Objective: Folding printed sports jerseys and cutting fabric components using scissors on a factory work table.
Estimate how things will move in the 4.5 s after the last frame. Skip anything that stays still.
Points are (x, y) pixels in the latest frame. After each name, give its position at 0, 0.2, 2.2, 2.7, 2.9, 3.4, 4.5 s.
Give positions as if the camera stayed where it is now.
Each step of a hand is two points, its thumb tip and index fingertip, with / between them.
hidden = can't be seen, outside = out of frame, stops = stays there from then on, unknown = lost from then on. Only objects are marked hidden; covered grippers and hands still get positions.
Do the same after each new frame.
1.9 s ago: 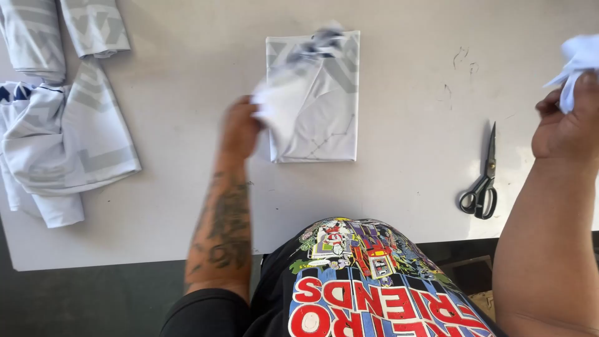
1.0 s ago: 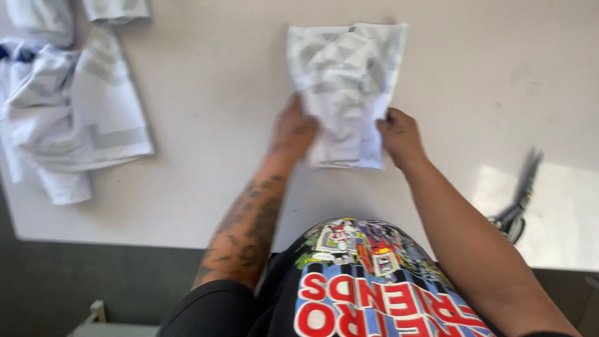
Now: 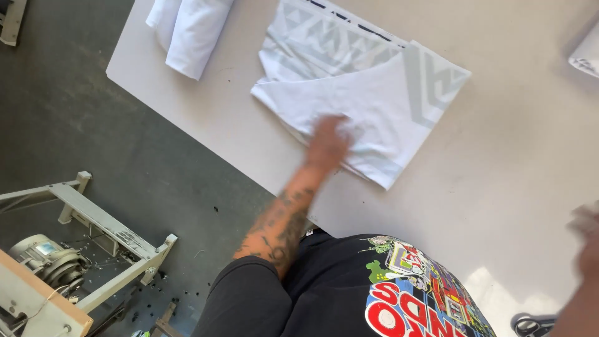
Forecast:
white number 7 jersey panel: (360, 94) (362, 99) (389, 131) (398, 134) (415, 134) (377, 152) (369, 137)
left hand: (347, 133)/(345, 119) (282, 98)/(278, 80) (382, 66)/(384, 61) (382, 71)/(389, 66) (376, 96)/(378, 98) (287, 212)/(284, 213) (428, 214)/(438, 204)
right hand: (596, 214)/(594, 203) (523, 264)/(537, 258) (525, 235)/(532, 230) (464, 169)/(480, 153) (440, 129)/(458, 96) (369, 251)/(368, 243) outside

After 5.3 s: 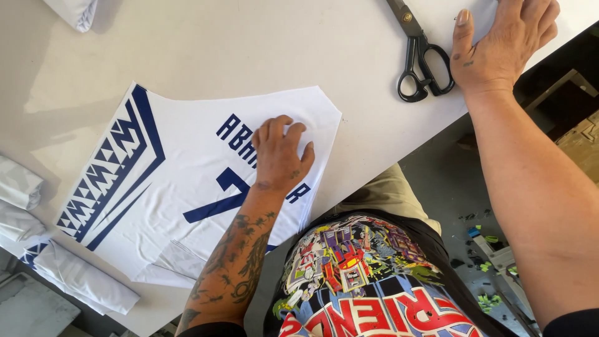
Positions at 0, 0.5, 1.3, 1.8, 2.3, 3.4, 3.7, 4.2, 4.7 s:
black tailor scissors: (418, 47) (420, 43) (403, 150) (392, 146) (388, 147) (353, 156) (341, 154) (328, 149) (320, 148)
left hand: (308, 144)/(302, 129) (328, 152)/(308, 116) stops
right hand: (465, 10)/outside (419, 80)/(427, 60) (426, 173)/(420, 148) (412, 170)/(410, 142) (408, 174)/(409, 146) (368, 185)/(377, 159) (355, 182)/(365, 159) (339, 178)/(352, 158) (336, 176)/(348, 157)

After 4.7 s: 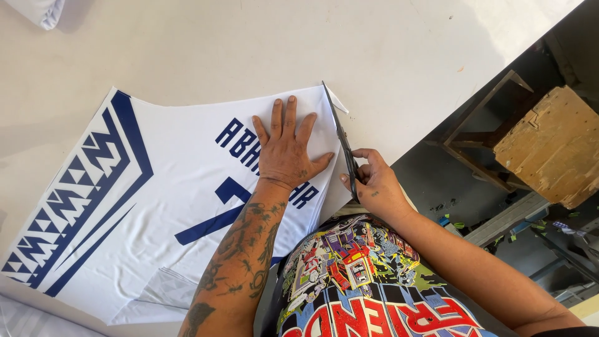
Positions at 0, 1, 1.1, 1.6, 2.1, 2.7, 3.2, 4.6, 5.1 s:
white number 7 jersey panel: (178, 201) (178, 201) (178, 201) (237, 189) (225, 225) (200, 168) (208, 179) (159, 205) (157, 229)
folded white jersey panel with grey print: (39, 11) (39, 11) (39, 11) (39, 11) (39, 11) (39, 11) outside (154, 158) (174, 197)
black tailor scissors: (344, 146) hidden hidden (452, 166) stops
left hand: (330, 154)/(313, 116) outside (222, 304)/(212, 312) (225, 290)/(230, 290) (236, 332)/(228, 319) (173, 264)/(162, 266) (207, 264)/(180, 281) (218, 167)/(186, 154) (214, 224)/(185, 214)
right hand: (345, 177)/(353, 157) (421, 152)/(426, 150) (387, 186)/(399, 173) (379, 184)/(385, 173) (357, 209)/(360, 202) (299, 118)/(301, 95) (29, 15)/outside (221, 223)/(198, 201) (307, 137)/(300, 113)

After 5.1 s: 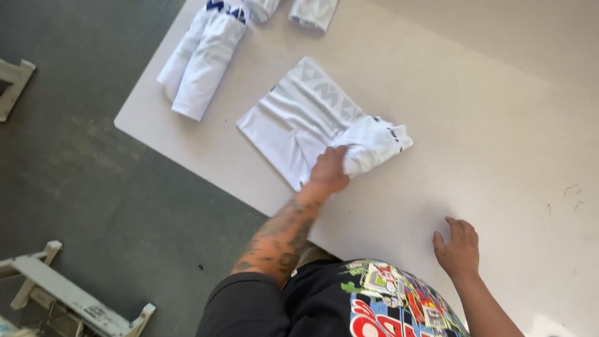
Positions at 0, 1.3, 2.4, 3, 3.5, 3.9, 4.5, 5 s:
white number 7 jersey panel: (318, 126) (246, 68) (235, 74) stops
pale grey patterned outer jersey panel: (314, 13) (314, 13) (396, 189) (427, 165) (98, 140) (333, 121) (323, 122) (381, 143)
white fabric tie strip: hidden hidden (399, 184) (442, 250) (132, 180) hidden hidden hidden
left hand: (342, 174)/(341, 148) (256, 67)/(241, 35) (405, 163)/(411, 172) (446, 126)/(440, 129) (131, 134)/(109, 143) (372, 78)/(350, 43) (330, 151)/(313, 145) (383, 171)/(385, 141)
right hand: (438, 230)/(449, 220) (452, 190)/(461, 182) (420, 202)/(414, 187) (431, 250)/(433, 250) outside outside outside (498, 314)/(509, 309)

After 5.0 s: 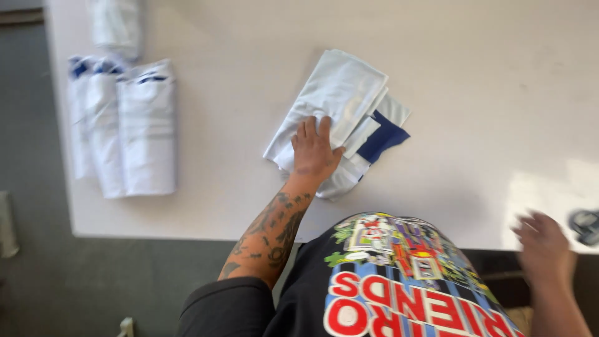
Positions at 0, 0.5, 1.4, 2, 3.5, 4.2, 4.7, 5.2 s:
pale grey patterned outer jersey panel: (329, 117) (360, 128) (344, 78) (359, 60) (336, 13) stops
folded pale jersey panel with navy lettering: hidden hidden (370, 125) (364, 128) (382, 123) (289, 147) (268, 144) (268, 144)
triangular navy fabric piece with pale back: hidden hidden hidden hidden (407, 116) (407, 116) (280, 142) (280, 157)
left hand: (342, 150)/(327, 121) (364, 179)/(355, 164) (316, 68)/(308, 63) (335, 18)/(324, 24) (320, 178)/(314, 167) (255, 178)/(231, 154) (277, 177)/(268, 175) (257, 179)/(257, 178)
right hand: (523, 227)/(532, 216) (401, 117)/(414, 106) (414, 134)/(416, 112) (379, 147)/(375, 101) (440, 155)/(450, 147) (357, 168)/(335, 158) (302, 174)/(287, 173) (276, 147)/(252, 147)

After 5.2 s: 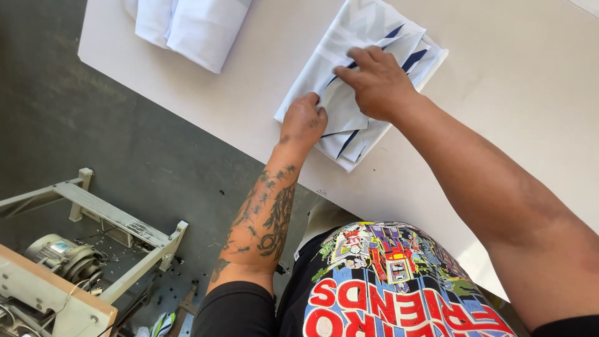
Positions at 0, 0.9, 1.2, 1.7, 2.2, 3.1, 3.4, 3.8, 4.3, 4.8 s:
triangular navy fabric piece with pale back: (351, 98) (534, 132) (550, 124) (550, 124) (564, 125) (478, 212) (477, 211) (467, 209) (471, 211) (471, 211)
triangular navy fabric piece: hidden outside outside outside outside (569, 157) (569, 157) (569, 157) (569, 157) (598, 136)
left hand: (319, 109)/(317, 108) (518, 123)/(528, 91) (485, 132)/(492, 127) (485, 129)/(486, 124) (503, 121)/(493, 127) (411, 196)/(420, 191) (414, 205)/(430, 207) (409, 208)/(428, 208) (505, 119)/(499, 107) (514, 121)/(520, 111)
right hand: (364, 86)/(336, 70) outside (533, 158)/(535, 156) (526, 156)/(525, 154) (516, 160)/(532, 146) (460, 242)/(469, 236) (515, 233)/(521, 225) (515, 204)/(523, 196) outside outside

